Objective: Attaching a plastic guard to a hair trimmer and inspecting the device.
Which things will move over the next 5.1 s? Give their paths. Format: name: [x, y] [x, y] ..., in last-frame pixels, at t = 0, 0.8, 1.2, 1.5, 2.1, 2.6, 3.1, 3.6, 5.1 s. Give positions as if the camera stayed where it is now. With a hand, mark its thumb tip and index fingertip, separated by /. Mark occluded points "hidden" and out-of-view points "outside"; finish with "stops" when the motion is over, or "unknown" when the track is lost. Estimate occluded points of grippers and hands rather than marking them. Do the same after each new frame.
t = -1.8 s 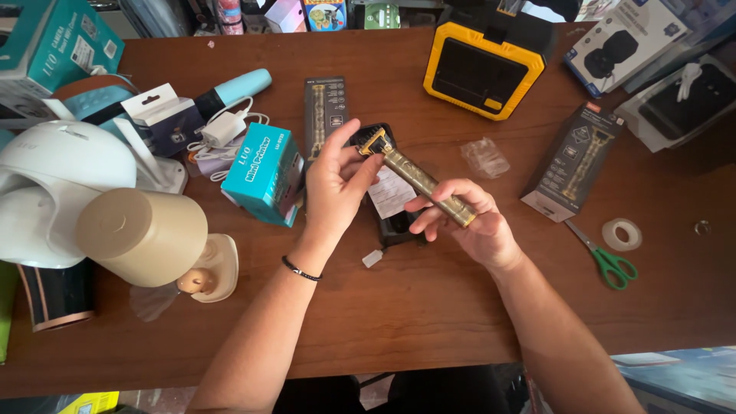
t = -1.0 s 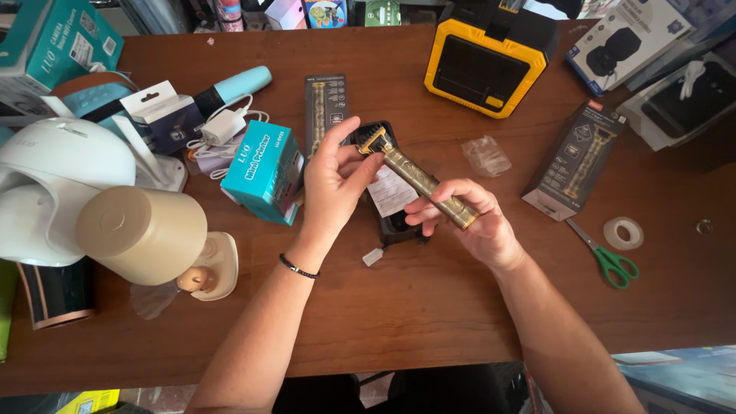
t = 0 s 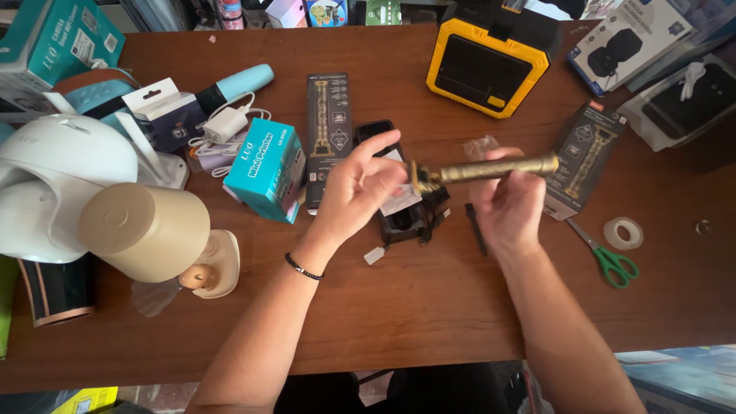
gold hair trimmer: [483, 171] [483, 169] [464, 176] [441, 171] [430, 191] [412, 183] [410, 185] [410, 180] [404, 171]
black plastic comb guard: [412, 178] [445, 175] [412, 185] [387, 157] [447, 129] [407, 125] [400, 138] [402, 111] [372, 121]
left hand: [402, 172]/[397, 132] [430, 205]/[415, 147] [424, 198]/[424, 162] [403, 171]/[394, 134] [432, 186]/[433, 155] [434, 194]/[406, 160] [437, 204]/[409, 179] [413, 169]/[429, 150] [396, 154]/[410, 152]
right hand: [519, 171]/[493, 149] [511, 142]/[478, 170] [486, 157]/[464, 180] [466, 180]/[456, 167] [426, 221]/[409, 197] [415, 230]/[398, 208] [418, 234]/[403, 214] [418, 232]/[407, 204] [439, 222]/[409, 187]

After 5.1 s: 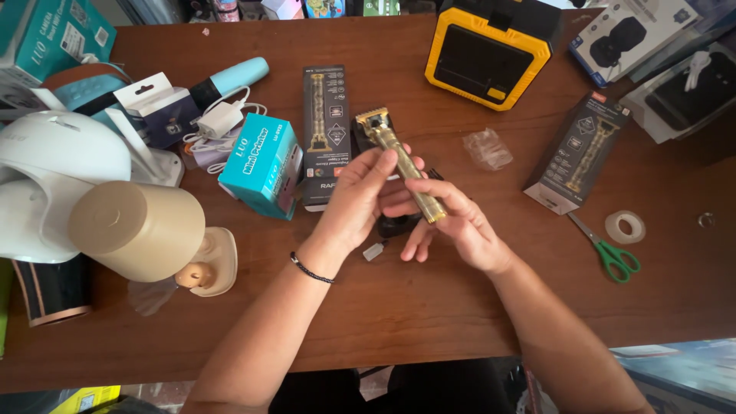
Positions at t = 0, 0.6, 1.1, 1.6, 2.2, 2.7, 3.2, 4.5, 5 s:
black plastic comb guard: [370, 115] [380, 115] [382, 113] [382, 113] [454, 144] [449, 151] [452, 156] [456, 151] [458, 154]
left hand: [396, 149]/[410, 146] [408, 157]/[422, 155] [409, 157]/[425, 154] [405, 157]/[421, 152] [415, 175]/[411, 148] [408, 171]/[411, 154] [408, 171]/[419, 157] [399, 171]/[423, 156] [402, 174]/[426, 160]
right hand: [440, 218]/[409, 182] [450, 228]/[423, 214] [450, 228]/[422, 214] [444, 230]/[414, 213] [473, 170]/[472, 128] [444, 174]/[460, 139] [439, 178]/[459, 141] [458, 162]/[455, 150] [467, 153]/[457, 155]

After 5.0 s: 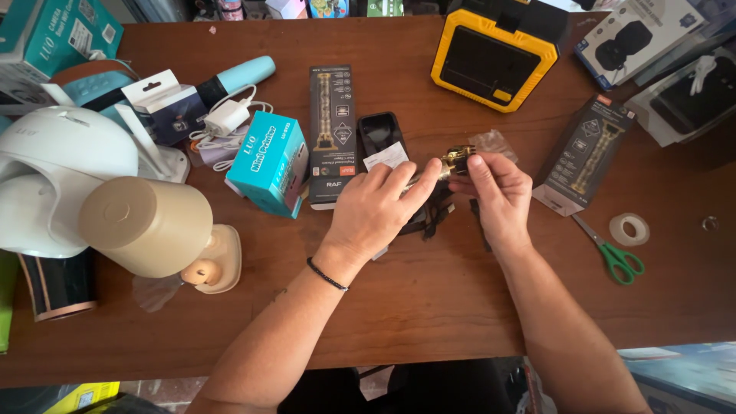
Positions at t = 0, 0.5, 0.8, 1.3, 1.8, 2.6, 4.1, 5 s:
gold hair trimmer: [415, 178] [416, 180] [416, 184] [410, 174] [412, 177] [425, 177] [410, 162] [412, 170]
black plastic comb guard: [466, 158] [465, 163] [466, 167] [458, 150] [460, 154] [477, 147] hidden hidden
left hand: [411, 177]/[435, 164] [410, 178]/[435, 167] [413, 180]/[439, 170] [402, 172]/[424, 156] [410, 175]/[429, 161] [425, 182]/[434, 156] [403, 165]/[419, 148] [439, 192]/[422, 154]
right hand: [475, 157]/[464, 158] [472, 155]/[468, 152] [480, 154]/[469, 159] [463, 161]/[456, 152] [472, 158]/[464, 153] [484, 151]/[470, 156] [438, 187]/[436, 169] [464, 167]/[457, 162]

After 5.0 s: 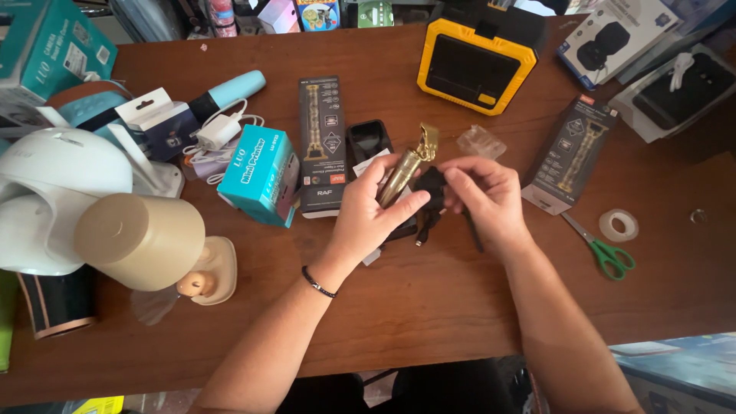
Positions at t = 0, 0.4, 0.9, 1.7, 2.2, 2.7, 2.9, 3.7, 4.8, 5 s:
gold hair trimmer: [399, 177] [402, 183] [400, 185] [408, 185] [409, 190] [414, 187] stops
black plastic comb guard: [432, 179] [429, 185] [430, 183] [458, 164] [461, 160] stops
left hand: [426, 198]/[409, 161] [424, 198]/[414, 164] [417, 199]/[411, 164] [425, 193]/[421, 159] stops
right hand: [451, 172]/[444, 167] [437, 189]/[438, 174] [431, 189]/[426, 171] [460, 174]/[463, 145] [465, 168]/[466, 146] [465, 173]/[464, 139] stops

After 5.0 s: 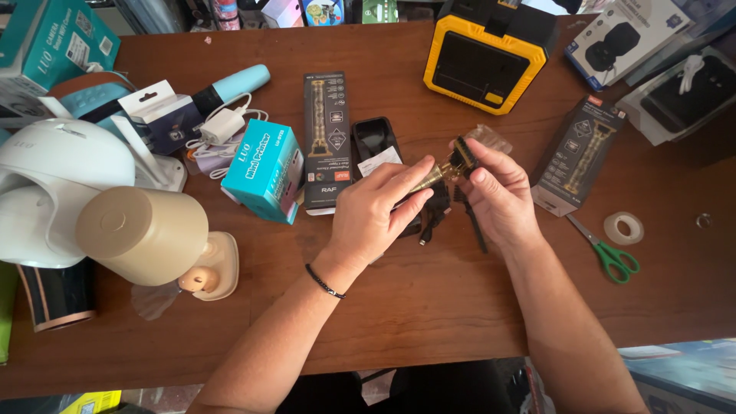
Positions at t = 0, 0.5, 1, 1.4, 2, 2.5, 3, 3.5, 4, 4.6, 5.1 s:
gold hair trimmer: [420, 184] [419, 181] [418, 183] [412, 188] [417, 192] [416, 199] [415, 202] [419, 200] [413, 201] [407, 212] [407, 210]
black plastic comb guard: [466, 154] [466, 152] [463, 153] [458, 158] [456, 164] [457, 181] [455, 186] [462, 171] [457, 164] stops
left hand: [428, 190]/[434, 160] [426, 188]/[434, 160] [426, 190]/[432, 160] [429, 190]/[429, 161] [422, 193]/[428, 171] [422, 204]/[429, 186] [422, 208]/[429, 191] [426, 197]/[436, 185] [422, 191]/[434, 184] [416, 185]/[436, 200] [414, 185]/[440, 201]
right hand: [475, 174]/[471, 142] [478, 175]/[472, 142] [474, 172]/[467, 142] [467, 165]/[464, 146] [452, 179]/[458, 145] [457, 197]/[452, 176] [454, 203]/[448, 181] [471, 182]/[459, 162] [474, 174]/[456, 155] [449, 178]/[454, 152] [453, 174]/[455, 154]

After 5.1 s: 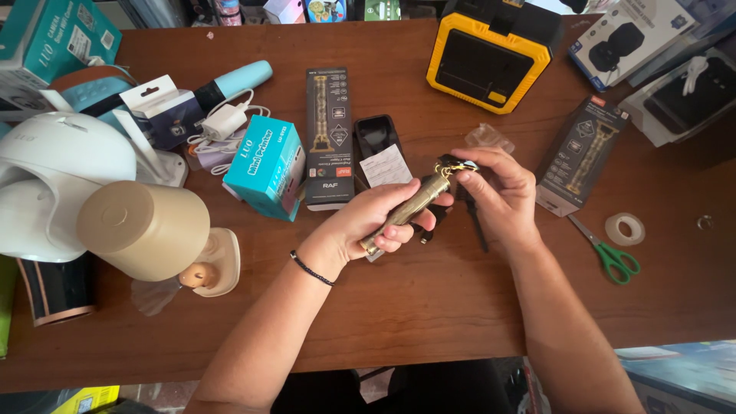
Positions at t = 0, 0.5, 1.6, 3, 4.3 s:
gold hair trimmer: [411, 208] [414, 195] [422, 180] [427, 180] [421, 187]
black plastic comb guard: [457, 162] [463, 165] [466, 155] [465, 145] [462, 153]
left hand: [418, 183]/[444, 200] [437, 205]/[435, 170] [427, 188]/[427, 161] [432, 195]/[435, 158] [426, 189]/[435, 164]
right hand: [458, 173]/[460, 153] [474, 168]/[457, 143] [478, 169]/[457, 137] [467, 164]/[457, 147] [462, 160]/[458, 140]

